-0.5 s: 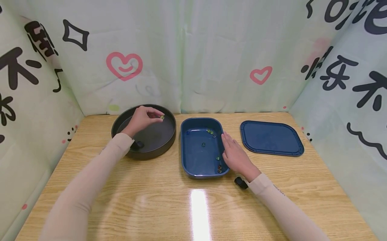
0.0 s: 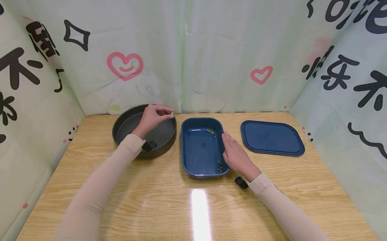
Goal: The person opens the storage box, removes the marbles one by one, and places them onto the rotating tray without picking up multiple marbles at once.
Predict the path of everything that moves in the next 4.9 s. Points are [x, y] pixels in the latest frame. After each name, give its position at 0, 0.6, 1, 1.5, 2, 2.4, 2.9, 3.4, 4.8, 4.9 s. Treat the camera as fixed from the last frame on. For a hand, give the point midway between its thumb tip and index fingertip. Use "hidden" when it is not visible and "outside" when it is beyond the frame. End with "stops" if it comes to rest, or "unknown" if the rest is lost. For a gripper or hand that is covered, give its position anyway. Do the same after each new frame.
yellow-green glass marble: [172, 114] [189, 111] [204, 119] [211, 127] [212, 136] [212, 143] [214, 148] [219, 160] stops
left hand: [179, 114] [195, 112] [209, 119] [216, 125] [217, 136] [217, 142] [217, 147] [217, 142] [154, 117] [151, 118]

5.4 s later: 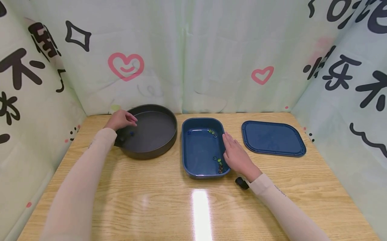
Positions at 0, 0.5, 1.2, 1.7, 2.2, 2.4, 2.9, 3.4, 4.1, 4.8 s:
dark blue glass marble: [132, 134] hidden hidden hidden [137, 126] [142, 122] [157, 117] [179, 122] [205, 123] [213, 139]
left hand: [144, 123] [142, 130] [139, 134] [139, 134] [145, 127] [149, 123] [165, 118] [186, 122] [212, 123] [219, 139]

